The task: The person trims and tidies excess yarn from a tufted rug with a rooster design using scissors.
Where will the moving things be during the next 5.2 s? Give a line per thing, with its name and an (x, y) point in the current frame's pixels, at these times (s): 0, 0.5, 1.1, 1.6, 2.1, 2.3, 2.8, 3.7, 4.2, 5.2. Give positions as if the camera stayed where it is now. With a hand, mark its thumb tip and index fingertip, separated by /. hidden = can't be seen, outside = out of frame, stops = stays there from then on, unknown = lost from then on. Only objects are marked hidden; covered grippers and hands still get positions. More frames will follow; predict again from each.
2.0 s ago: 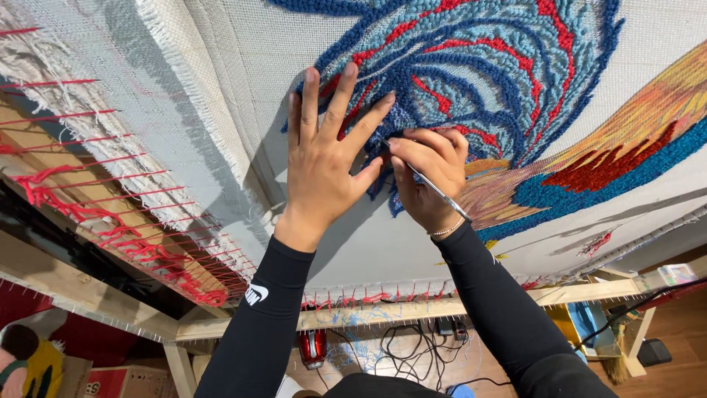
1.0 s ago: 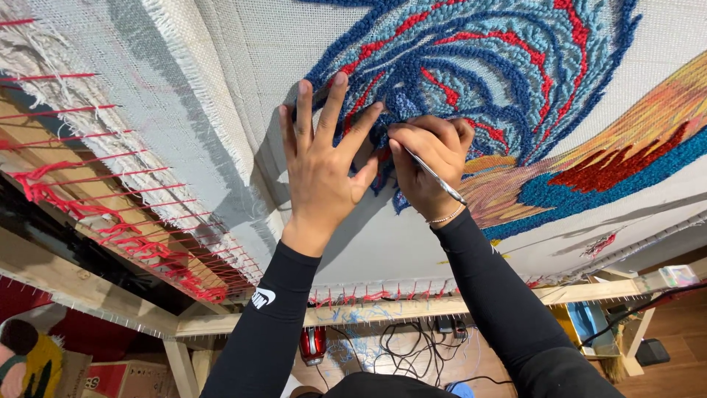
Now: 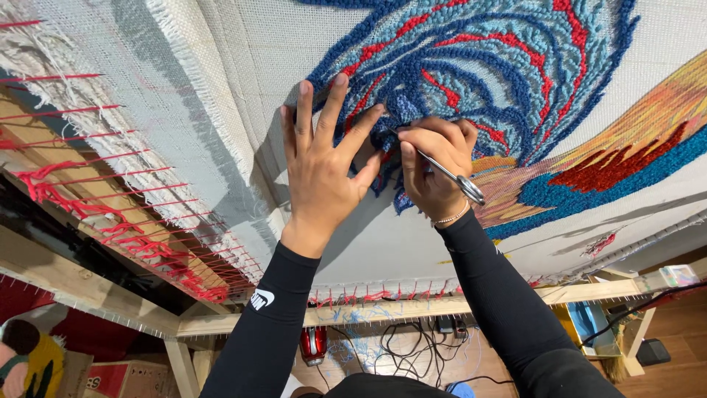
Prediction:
silver metal scissors: (440, 168) (441, 167) (435, 170) (439, 173) (440, 176) (430, 183) (419, 181) (421, 180) (427, 179) (434, 176)
right hand: (404, 138)/(403, 137) (403, 137)/(403, 136) (396, 138)/(396, 138) (400, 143)/(400, 141) (404, 145)/(404, 144) (394, 152)/(395, 151) (384, 147)/(386, 143) (384, 149)/(387, 144) (390, 149)/(391, 147) (398, 143)/(398, 143)

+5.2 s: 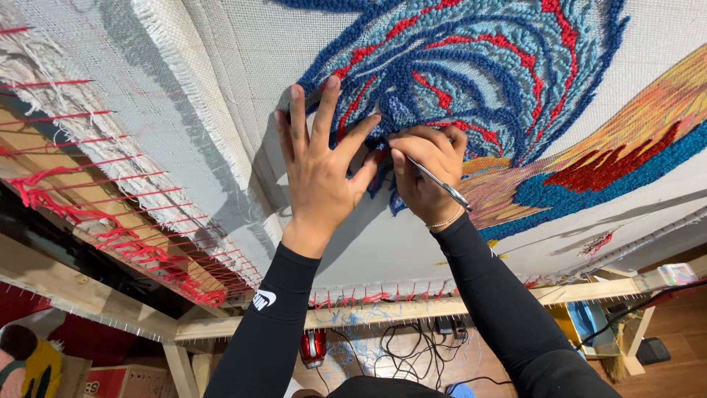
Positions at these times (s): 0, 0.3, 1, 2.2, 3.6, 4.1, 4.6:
silver metal scissors: (431, 177) (427, 174) (426, 173) (423, 174) (431, 179) (445, 189) (475, 199)
left hand: (373, 157)/(378, 118) (374, 155)/(379, 118) (373, 158)/(377, 119) (372, 158)/(379, 120) (376, 131)/(377, 123) (383, 154)/(377, 126) (392, 188)/(375, 146)
right hand: (395, 145)/(394, 144) (392, 140)/(392, 139) (391, 141)/(391, 138) (390, 139)/(390, 138) (396, 146)/(396, 144) (413, 164)/(413, 160) (441, 179)/(438, 170)

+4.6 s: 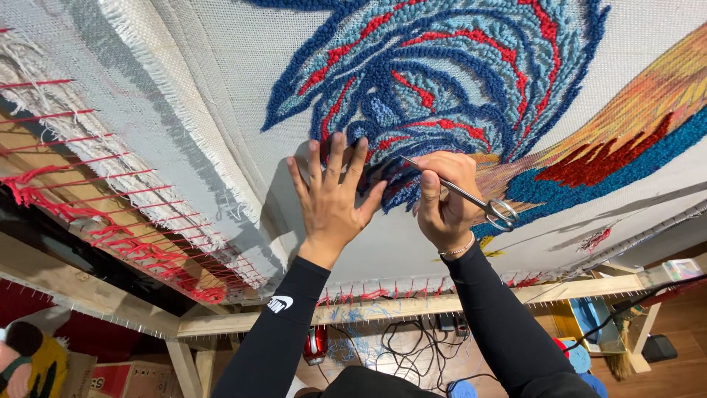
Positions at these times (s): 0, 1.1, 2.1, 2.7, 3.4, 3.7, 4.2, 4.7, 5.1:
silver metal scissors: (458, 191) (480, 177) (479, 137) (467, 131) (460, 133) (451, 132) (454, 126) (465, 125) (458, 123)
left hand: (382, 181)/(364, 141) (407, 172)/(400, 145) (419, 149)/(407, 92) (403, 146)/(409, 74) (405, 115)/(400, 47) (408, 122)/(400, 50) (397, 117)/(399, 49) (380, 104)/(396, 55) (377, 105)/(395, 53)
right hand: (425, 172)/(423, 164) (435, 169)/(435, 156) (447, 109)/(449, 99) (435, 90)/(434, 81) (421, 101)/(423, 92) (417, 97)/(416, 90) (417, 99)/(418, 87) (426, 97)/(427, 86) (418, 93)/(418, 83)

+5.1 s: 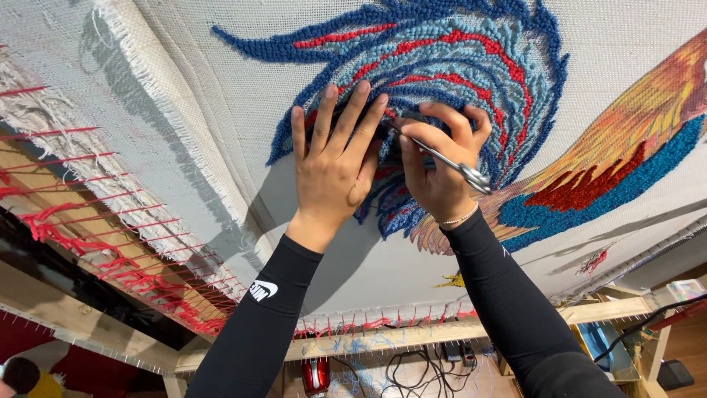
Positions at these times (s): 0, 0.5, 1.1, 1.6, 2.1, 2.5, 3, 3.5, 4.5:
left hand: (371, 143)/(384, 101) (371, 143)/(385, 101) (373, 143)/(385, 100) (373, 145)/(385, 101) (374, 145)/(384, 101) (372, 145)/(384, 102) (374, 145)/(386, 102) (377, 145)/(388, 120) (380, 147)/(390, 125)

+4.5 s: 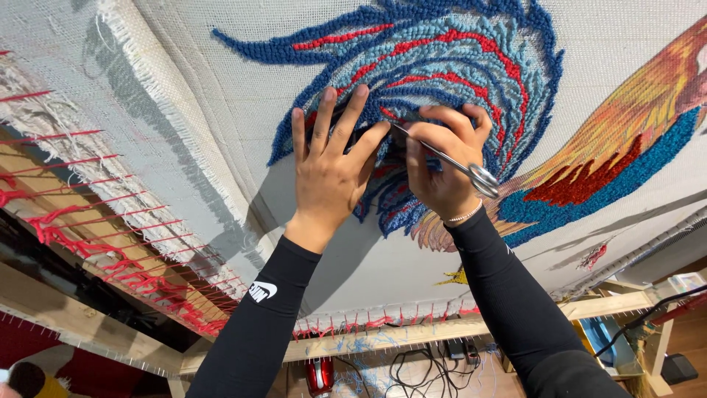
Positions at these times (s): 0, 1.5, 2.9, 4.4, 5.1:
silver metal scissors: (447, 159) (453, 151) (458, 151) (464, 151) (479, 158)
left hand: (376, 147)/(386, 125) (378, 143)/(392, 99) stops
right hand: (411, 136)/(413, 132) (417, 123)/(419, 121) (420, 128)/(422, 121) (423, 126)/(425, 121) (437, 131)/(435, 123)

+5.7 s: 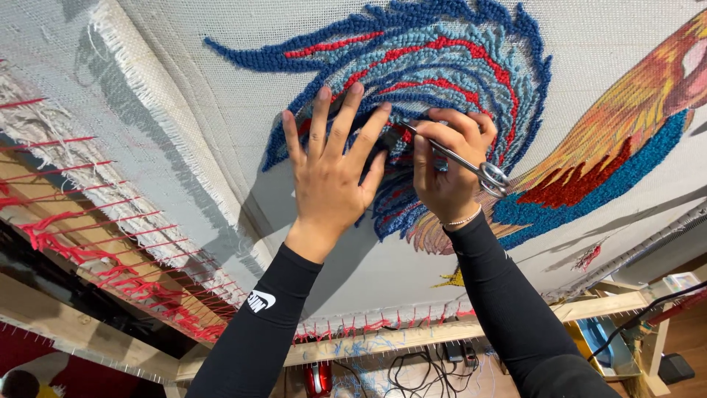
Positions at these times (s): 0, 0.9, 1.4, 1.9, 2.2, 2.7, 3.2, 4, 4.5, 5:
silver metal scissors: (456, 158) (463, 158) (463, 158) (459, 156) (460, 156) (462, 156) (462, 156) (490, 162) (470, 181) (493, 183)
left hand: (383, 152)/(388, 109) (381, 156)/(390, 109) (382, 154)/(390, 109) (380, 156)/(389, 109) (381, 155)/(390, 110) (382, 157)/(390, 110) (382, 157)/(390, 112) (383, 157)/(390, 112) (398, 168)/(401, 129) (407, 192)/(403, 144)
right hand: (418, 134)/(420, 128) (423, 135)/(425, 128) (424, 135)/(425, 128) (418, 134)/(419, 128) (419, 134)/(420, 127) (419, 135)/(420, 128) (419, 136)/(421, 129) (447, 139)/(446, 131) (439, 156)/(437, 152) (456, 155)/(456, 148)

